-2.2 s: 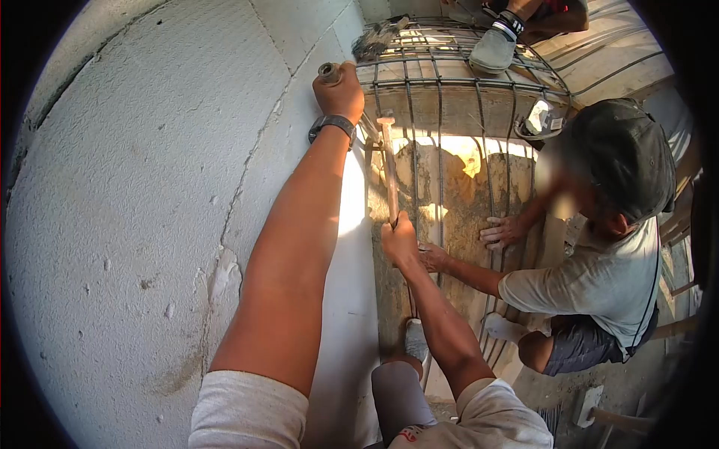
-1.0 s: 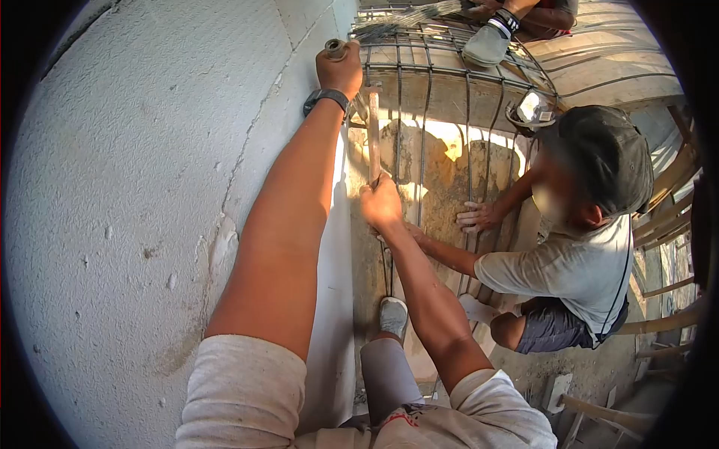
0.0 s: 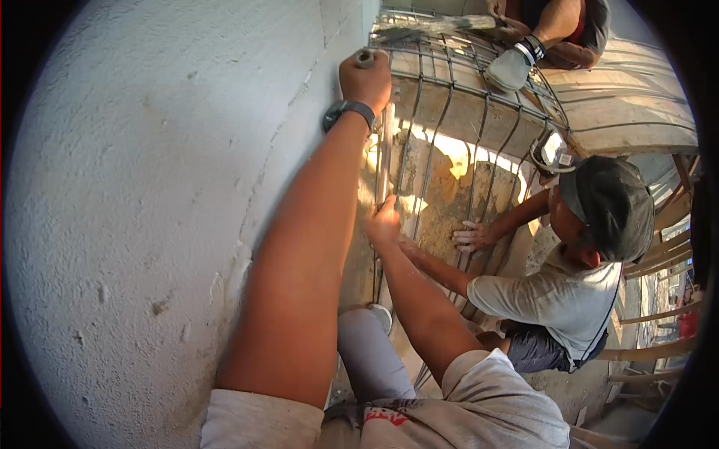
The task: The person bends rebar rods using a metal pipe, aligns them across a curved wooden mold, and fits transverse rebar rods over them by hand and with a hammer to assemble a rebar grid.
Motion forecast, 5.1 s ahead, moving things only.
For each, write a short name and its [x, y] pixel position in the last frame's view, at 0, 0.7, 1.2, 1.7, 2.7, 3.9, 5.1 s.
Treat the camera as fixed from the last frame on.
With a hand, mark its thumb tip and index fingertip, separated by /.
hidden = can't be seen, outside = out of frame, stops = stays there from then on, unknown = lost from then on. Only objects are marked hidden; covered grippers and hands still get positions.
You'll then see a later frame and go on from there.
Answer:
shiny metal bending pipe: [365, 59] [356, 70] [381, 68] [361, 67] [368, 95] [366, 90] [368, 83]
rusty rebar bending wrench: [385, 155] [385, 153] [386, 158] [381, 156] [384, 172] [378, 177] [384, 175]
left hand: [376, 46]/[378, 57] [379, 62]/[374, 79] [401, 69]/[391, 87] [387, 61]/[383, 75] [382, 63]/[382, 74] [393, 84]/[387, 98] [389, 81]/[390, 94]
right hand: [371, 206]/[383, 201] [369, 205]/[380, 201] [374, 206]/[387, 198] [359, 196]/[361, 197] [364, 209]/[370, 208] [356, 222]/[375, 211] [369, 213]/[381, 211]

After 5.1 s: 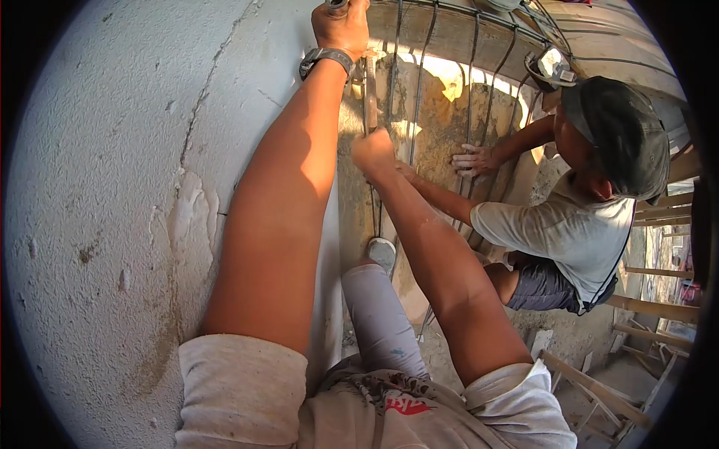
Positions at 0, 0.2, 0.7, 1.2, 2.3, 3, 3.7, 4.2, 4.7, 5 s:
shiny metal bending pipe: [337, 4] [367, 7] [364, 19] [315, 34] [403, 178] [398, 392] [455, 412] [477, 393] [508, 330] [508, 330]
rusty rebar bending wrench: [371, 99] [373, 113] [365, 129] [380, 98] [413, 310] [385, 342] [449, 383] [488, 365] [493, 313] [493, 313]
left hand: outside/[363, 13] outside/[376, 17] [379, 2]/[378, 13] [349, 19]/[352, 32] [462, 200]/[433, 208] outside [380, 366]/[374, 363] [385, 334]/[375, 326] [434, 323]/[421, 314] [420, 322]/[416, 311]
right hand: [358, 139]/[372, 137] [360, 144]/[372, 137] [356, 152]/[364, 149] [381, 113]/[385, 117] [430, 367]/[434, 361] [395, 416]/[392, 405] [449, 418]/[460, 409] [479, 379]/[485, 379] [479, 365]/[485, 364] [462, 386]/[464, 387]

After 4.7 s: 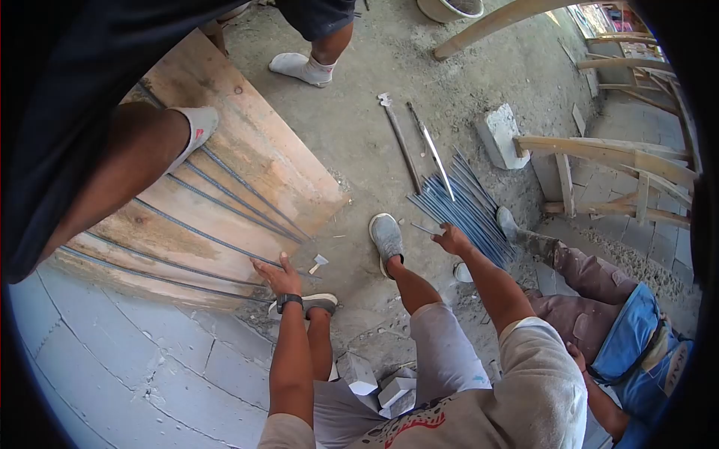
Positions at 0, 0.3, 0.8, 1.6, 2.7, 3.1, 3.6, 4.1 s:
short straight rebar rod: [433, 233] [451, 242] [454, 247] [465, 240] [385, 146] [383, 153] [364, 172] [260, 241]
small metal hammer: hidden hidden hidden hidden [338, 17] [329, 20] [406, 99] [429, 122]
left hand: [281, 253]/[251, 258] [266, 266]/[247, 259] [336, 289]/[310, 287] [371, 302]/[360, 298] [351, 174]/[341, 171] [352, 179]/[340, 177] [344, 179]/[326, 183] [231, 261]/[224, 281]
right hand: [430, 238]/[441, 225] [438, 276]/[444, 271] [427, 242]/[427, 239] [425, 238]/[424, 235] [346, 33]/[345, 29] [333, 29]/[330, 28] [414, 116]/[406, 108] [433, 125]/[435, 118]

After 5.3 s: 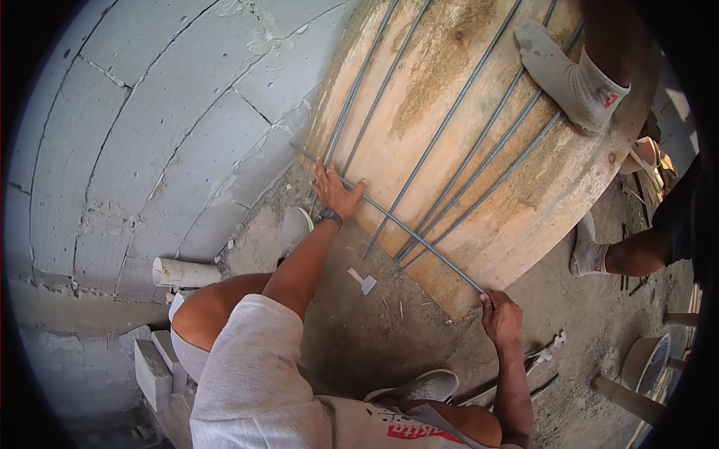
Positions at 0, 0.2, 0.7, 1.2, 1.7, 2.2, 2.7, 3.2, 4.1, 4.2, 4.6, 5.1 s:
short straight rebar rod: [391, 217] [385, 226] [379, 233] [385, 234] [389, 238] [362, 220] [361, 210] [361, 219] [364, 215] [362, 214] [368, 216] [348, 211]
long rebar rod: [358, 73] [358, 73] [358, 73] [358, 73] [358, 73] [358, 73] [346, 90] [350, 51] [328, 79] [333, 69] [320, 81] [325, 77]
left hand: [365, 183]/[329, 162] [363, 190]/[329, 161] [362, 193]/[325, 160] [367, 187]/[323, 152] [368, 183]/[326, 156] [336, 182]/[324, 153] [319, 189]/[322, 191] [315, 191]/[305, 188] [298, 181]/[293, 176] [293, 171]/[290, 170] [288, 165]/[284, 162] [317, 166]/[291, 149]
right hand: [487, 296]/[488, 295] [471, 307]/[474, 309] [456, 316]/[459, 321] [457, 311]/[458, 313] [462, 319]/[464, 321] [432, 304]/[437, 310] [430, 301]/[433, 309] [425, 308]/[431, 315] [427, 310]/[433, 321] [423, 310]/[428, 320] [428, 307]/[433, 316] [429, 296]/[434, 300]

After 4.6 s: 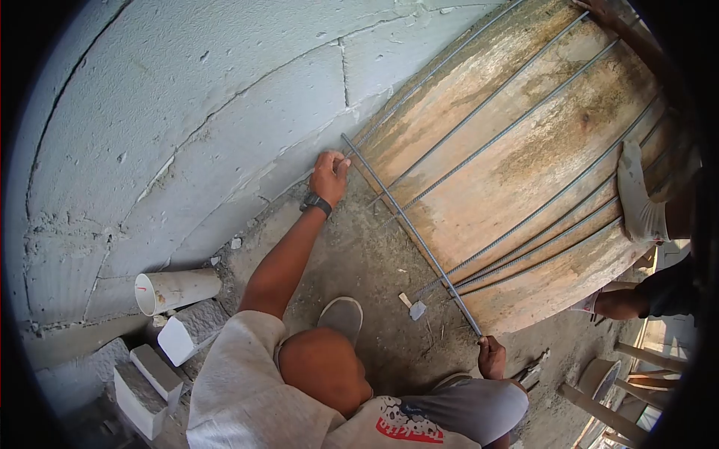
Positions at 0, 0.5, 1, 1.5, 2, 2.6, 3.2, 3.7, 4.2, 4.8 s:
shiny metal bending pipe: [525, 399] [525, 399] [525, 399] [521, 404] [561, 402] [310, 265] [272, 232] [222, 224] [243, 192] [262, 196]
short straight rebar rod: [416, 233] [418, 238] [425, 277] [396, 287] [412, 281] [334, 263] stops
small metal hammer: [530, 372] [530, 372] [519, 384] [513, 395] [513, 395] [513, 395] [513, 395] [513, 395] hidden hidden
long rebar rod: [427, 76] [443, 71] stops
left hand: [347, 161]/[340, 155] [391, 177]/[360, 145] [379, 168]/[354, 142] [377, 177]/[349, 145] [391, 199]/[360, 166] [308, 252]/[308, 221] [274, 201]/[308, 209] [212, 236]/[235, 231] [241, 237]/[224, 246] [244, 241]/[231, 245]
right hand: [483, 338]/[482, 345] [484, 329]/[483, 331] [505, 397]/[508, 399] [509, 407]/[506, 414] [540, 419]/[547, 412] [328, 293]/[340, 267] [274, 230]/[302, 214] [247, 212]/[280, 184] [357, 134]/[368, 129] [358, 136]/[373, 125]

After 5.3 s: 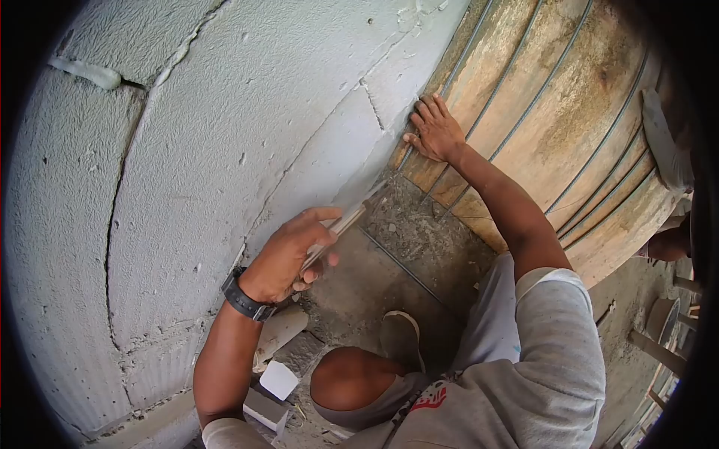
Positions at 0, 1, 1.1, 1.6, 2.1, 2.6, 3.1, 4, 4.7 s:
shiny metal bending pipe: [337, 230] [331, 248] [326, 247] [327, 241] [335, 173] [372, 110] [416, 118] [370, 158] [419, 94]
left hand: [325, 231]/[341, 222] [332, 253]/[325, 257] [333, 254]/[325, 254] [352, 240]/[337, 234] [373, 150]/[361, 170] [410, 101]/[392, 120] [456, 113]/[440, 98] [416, 161]/[396, 142] [460, 113]/[445, 102]
right hand: [407, 135]/[416, 114] [406, 135]/[415, 114] [405, 136]/[414, 115] [405, 136]/[415, 116] [407, 136]/[415, 116] [425, 94]/[423, 98] [387, 112]/[398, 105] [357, 172]/[353, 163] [408, 92]/[398, 92]

